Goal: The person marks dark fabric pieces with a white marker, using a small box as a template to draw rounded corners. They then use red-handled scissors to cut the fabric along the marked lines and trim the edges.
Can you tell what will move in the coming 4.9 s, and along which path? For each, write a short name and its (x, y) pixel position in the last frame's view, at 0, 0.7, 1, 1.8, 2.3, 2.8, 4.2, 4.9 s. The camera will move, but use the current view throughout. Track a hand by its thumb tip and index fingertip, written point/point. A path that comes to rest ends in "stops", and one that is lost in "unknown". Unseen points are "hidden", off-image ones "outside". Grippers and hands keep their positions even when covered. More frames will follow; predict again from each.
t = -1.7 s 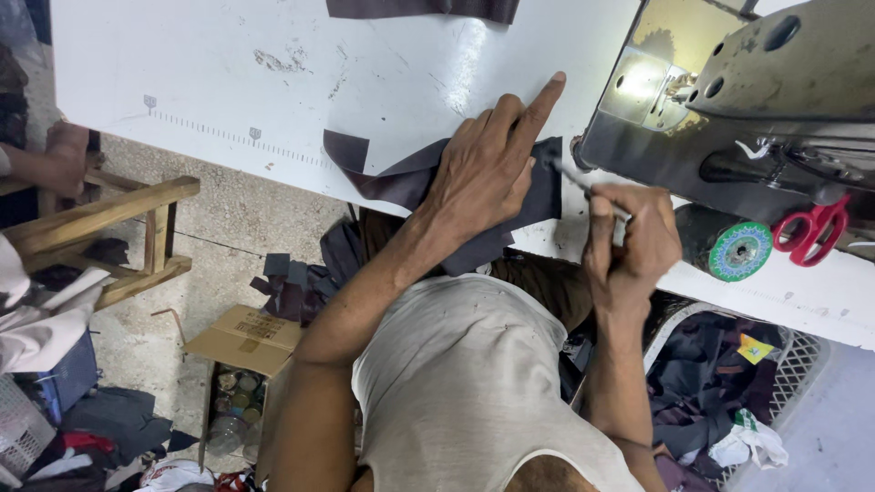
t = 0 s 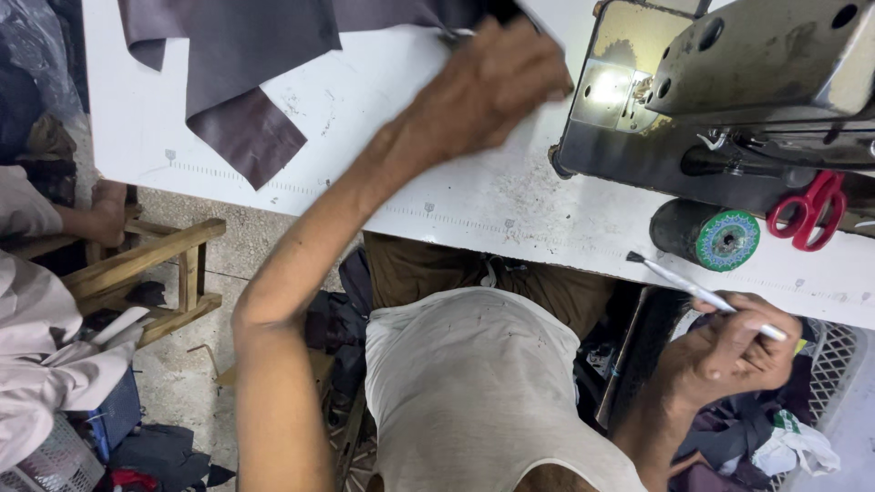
white-handled brush marker: (704, 295) (762, 286) (815, 312) (793, 354) (551, 222) (527, 238) (536, 226) (617, 208)
dark fabric strip with orange writing: (280, 48) (388, 89) (396, 77) (375, 92) (375, 102) (372, 107) (395, 107) (369, 59)
left hand: (546, 89)/(547, 95) (501, 146)/(451, 103) (448, 74)/(449, 62) (536, 214)/(536, 177) (435, 229)/(460, 202) (435, 227)/(459, 212) (477, 158)/(508, 124) (540, 147)/(545, 114)
right hand: (758, 316)/(740, 313) (748, 285)/(750, 278) (851, 333)/(833, 322) (862, 390)/(814, 377) (573, 227)/(573, 221) (546, 235)/(545, 231) (545, 219)/(544, 220) (649, 228)/(647, 225)

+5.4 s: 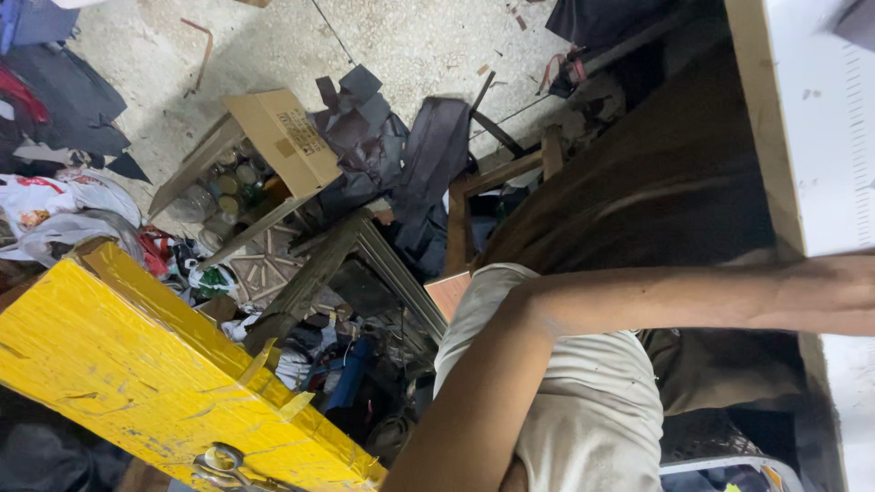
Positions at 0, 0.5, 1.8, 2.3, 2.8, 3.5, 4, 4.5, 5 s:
orange and white BIC card template: hidden hidden hidden hidden hidden hidden outside outside (748, 449)

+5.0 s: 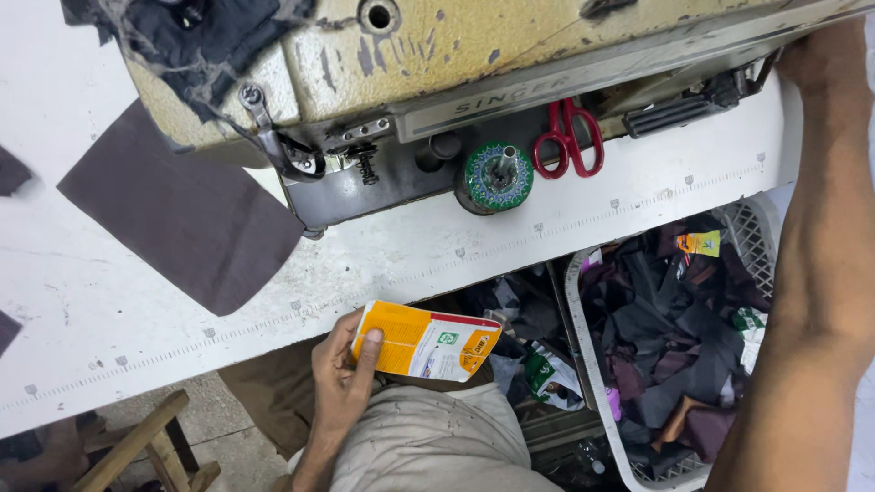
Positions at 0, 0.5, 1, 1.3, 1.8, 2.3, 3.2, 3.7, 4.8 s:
orange and white BIC card template: (427, 343) (316, 338) (314, 327) (308, 317) (305, 321) (311, 324) (315, 325) (310, 328) (274, 343)
left hand: (379, 335)/(382, 312) (261, 324)/(256, 301) (253, 307)/(246, 288) (252, 301)/(247, 283) (253, 304)/(248, 291) (255, 307)/(249, 293) (256, 310)/(251, 292) (253, 313)/(249, 298) (190, 296)/(171, 279)
right hand: (781, 23)/(780, 16) (768, 232)/(753, 235) (633, 297)/(618, 271) (617, 305)/(595, 285) (608, 304)/(619, 278) (621, 322)/(630, 307) (605, 304)/(614, 297) (605, 300)/(607, 287) (644, 295)/(645, 283)

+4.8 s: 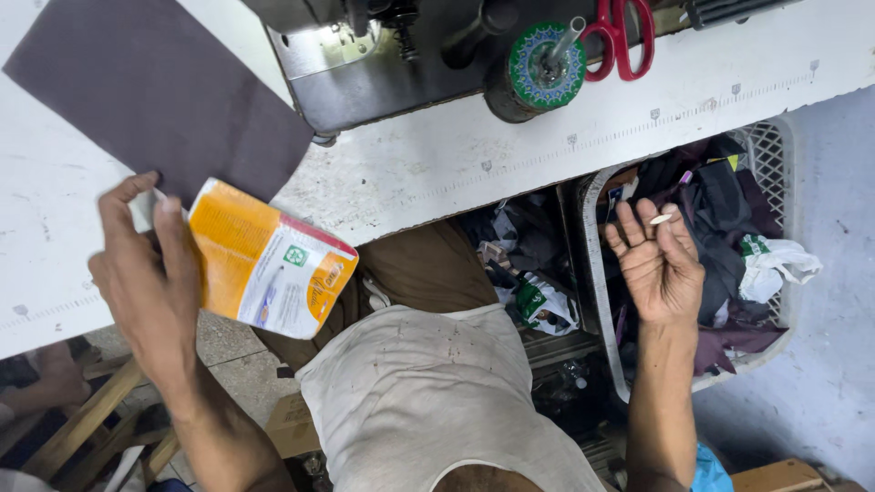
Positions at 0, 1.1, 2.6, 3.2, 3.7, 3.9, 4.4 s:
dark pocket-shaped fabric piece: (161, 93) (149, 115) (20, 144) (8, 153) outside outside outside
orange and white BIC card template: (271, 260) (125, 178) (63, 149) (69, 153) (73, 152) (76, 152) (79, 147)
small white chalk piece: (660, 219) (302, 187) (162, 161) (159, 159) (160, 155) (163, 153) (216, 106)
left hand: (171, 197)/(144, 177) (28, 89)/outside (80, 173)/outside (51, 170)/outside (62, 175)/outside (65, 176)/outside (71, 174)/(23, 144)
right hand: (664, 227)/(667, 213) (309, 186)/(297, 178) (156, 164)/(164, 153) (154, 161)/(159, 152) (154, 154)/(159, 148) (156, 154)/(165, 148) (214, 111)/(224, 99)

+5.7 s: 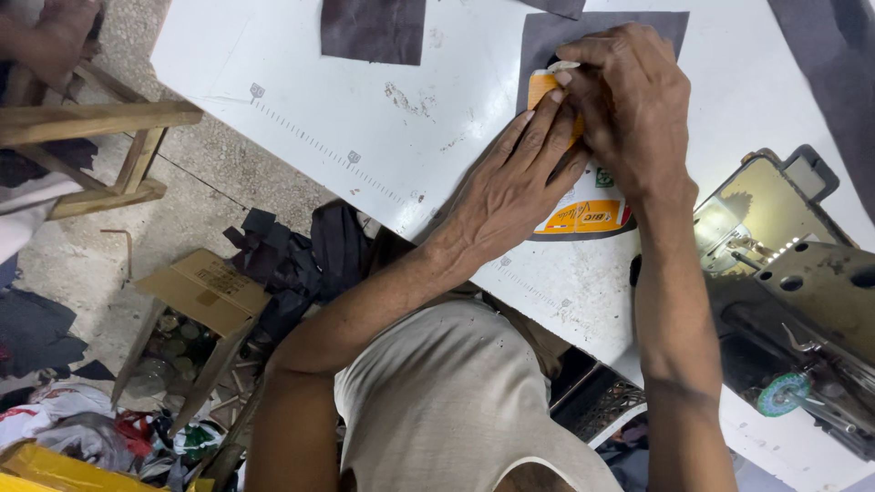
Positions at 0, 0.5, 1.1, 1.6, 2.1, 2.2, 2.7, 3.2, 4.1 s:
orange and white BIC card template: (581, 157) (578, 155) (582, 152) (572, 153) (576, 147) (576, 143) (583, 126) (609, 128) (587, 125)
small white chalk piece: (562, 67) (534, 68) (689, 75) (660, 75) (639, 164) (633, 206) (596, 153) (554, 92) hidden
left hand: (559, 176)/(579, 147) (560, 175)/(580, 148) (554, 182)/(588, 137) (565, 191)/(599, 128) (570, 179)/(594, 121) (570, 178)/(594, 122) (639, 130)/(645, 88) (634, 138)/(639, 104) (635, 145)/(635, 125)
right hand: (570, 72)/(573, 58) (555, 71)/(547, 60) (703, 80)/(697, 74) (664, 81)/(660, 70) (651, 170)/(647, 160) (640, 207)/(639, 198) (527, 232)/(552, 208) (548, 93)/(565, 79) (518, 230)/(537, 218)

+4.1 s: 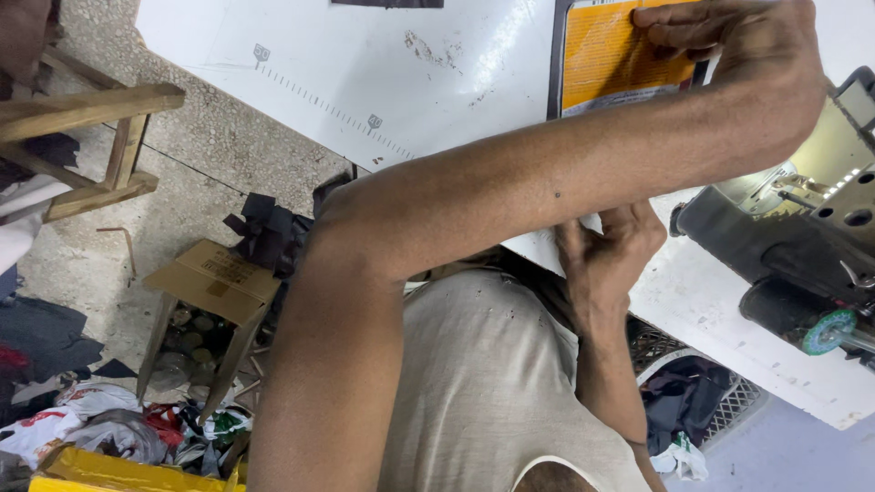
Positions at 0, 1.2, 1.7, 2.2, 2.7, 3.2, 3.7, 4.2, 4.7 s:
orange and white BIC card template: (623, 75) (645, 101) (651, 104) (640, 112) (639, 94) (640, 90) (648, 91) (656, 99) (643, 97)
small white chalk piece: hidden (587, 199) (602, 205) (671, 199) (720, 176) (712, 170) (714, 185) (765, 151) outside
left hand: (679, 93)/(680, 70) (628, 155)/(711, 56) (626, 136)/(696, 82) (638, 158)/(671, 160) (630, 157)/(689, 156) (623, 158)/(692, 155) (637, 160)/(699, 157) (638, 162)/(713, 153) (630, 161)/(696, 147)
right hand: (557, 199)/(576, 184) (592, 225)/(598, 203) (614, 227)/(608, 204) (681, 222)/(674, 194) (720, 184)/(723, 178) (726, 177)/(729, 168) (722, 190)/(728, 178) (769, 156)/(776, 141) (632, 12)/outside

